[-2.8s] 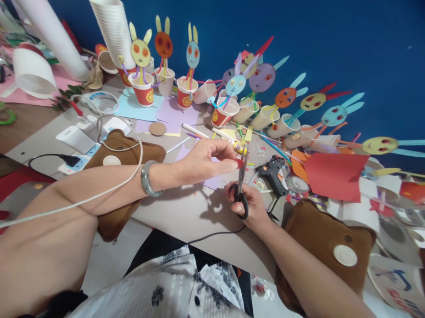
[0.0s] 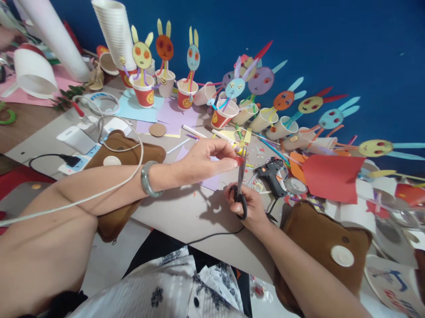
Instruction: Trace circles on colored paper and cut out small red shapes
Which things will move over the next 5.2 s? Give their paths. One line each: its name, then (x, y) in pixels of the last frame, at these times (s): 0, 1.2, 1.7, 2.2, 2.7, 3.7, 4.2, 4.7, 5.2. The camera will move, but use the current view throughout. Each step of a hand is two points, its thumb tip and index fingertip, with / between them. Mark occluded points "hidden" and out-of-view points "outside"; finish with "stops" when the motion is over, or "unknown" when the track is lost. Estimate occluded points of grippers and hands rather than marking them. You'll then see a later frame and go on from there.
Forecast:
left hand: (237, 163)/(232, 164) (235, 165)/(230, 167) (235, 164)/(230, 165) (247, 157)/(230, 166) (237, 167)/(234, 169) (236, 167)/(232, 167) (234, 165)/(232, 165) stops

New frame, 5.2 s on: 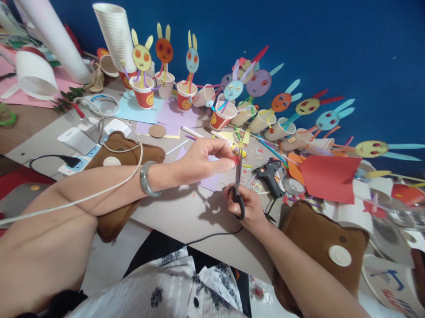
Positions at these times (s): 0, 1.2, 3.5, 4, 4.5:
small red paper circle: (236, 160) (179, 189) hidden hidden hidden
small red paper circle: hidden (161, 186) hidden hidden (224, 188)
left hand: (232, 164)/(230, 163) (191, 168)/(195, 166) unknown
right hand: (230, 209)/(232, 205) (228, 195)/(232, 199) (224, 189)/(231, 192) (223, 188)/(229, 192) unknown

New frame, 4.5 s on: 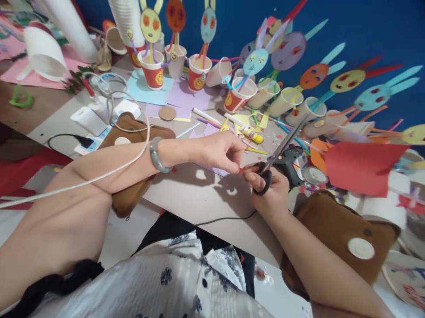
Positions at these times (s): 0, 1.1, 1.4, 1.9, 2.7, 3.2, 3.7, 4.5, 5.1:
black-handled scissors: hidden (292, 159) (299, 158) (281, 163) (267, 169) (263, 168) (263, 166) (292, 153) (308, 132)
small red paper circle: (241, 170) (251, 169) (253, 169) (259, 158) (257, 148) (254, 148) (253, 147) (248, 141) (244, 136)
left hand: (235, 171)/(234, 170) (248, 173)/(246, 172) (252, 171)/(249, 169) (257, 159)/(253, 160) (252, 147)/(249, 149) (251, 148)/(248, 150) (251, 146)/(247, 149) (246, 139)/(246, 139) (244, 140)/(244, 134)

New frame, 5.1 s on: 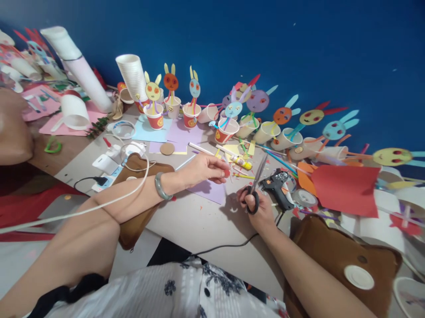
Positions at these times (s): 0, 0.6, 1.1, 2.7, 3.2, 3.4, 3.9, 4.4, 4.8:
black-handled scissors: (254, 186) (251, 185) (239, 190) (223, 190) stops
black smartphone: hidden hidden hidden outside outside outside outside outside (250, 252)
left hand: (229, 174)/(229, 168) (211, 190)/(216, 192) (183, 193)/(188, 191) (213, 201)/(206, 196) (215, 195)/(213, 194) (214, 188)/(215, 186) (219, 256)/(233, 244) (225, 232)/(233, 231) (225, 203)/(231, 205)
right hand: (246, 193)/(242, 202) (239, 201)/(239, 203) (233, 200)/(237, 204) (373, 265)/(398, 271) unknown

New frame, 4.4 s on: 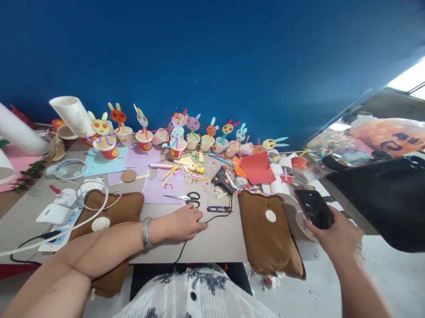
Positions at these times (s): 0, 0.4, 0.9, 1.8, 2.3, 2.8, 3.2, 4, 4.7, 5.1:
black smartphone: (315, 209) (218, 237) (202, 231) (203, 237) (203, 238) (203, 238) (203, 238) (202, 236) (196, 231) (196, 231)
left hand: (197, 230)/(203, 227) (192, 207)/(197, 206) (193, 213)/(192, 213) (185, 188)/(189, 185) (177, 169)/(174, 168) (182, 166)/(181, 167) (184, 181)/(188, 178) (181, 174)/(187, 170) (182, 173)/(187, 168) (185, 167)/(189, 161)
right hand: (301, 216)/(319, 206) (223, 251)/(224, 225) (196, 245)/(205, 221) (196, 246)/(207, 222) (199, 186)/(199, 184) (187, 179)/(190, 178) (211, 223)/(210, 220) (208, 262)/(214, 223) (205, 256)/(215, 220) (217, 259)/(213, 245)

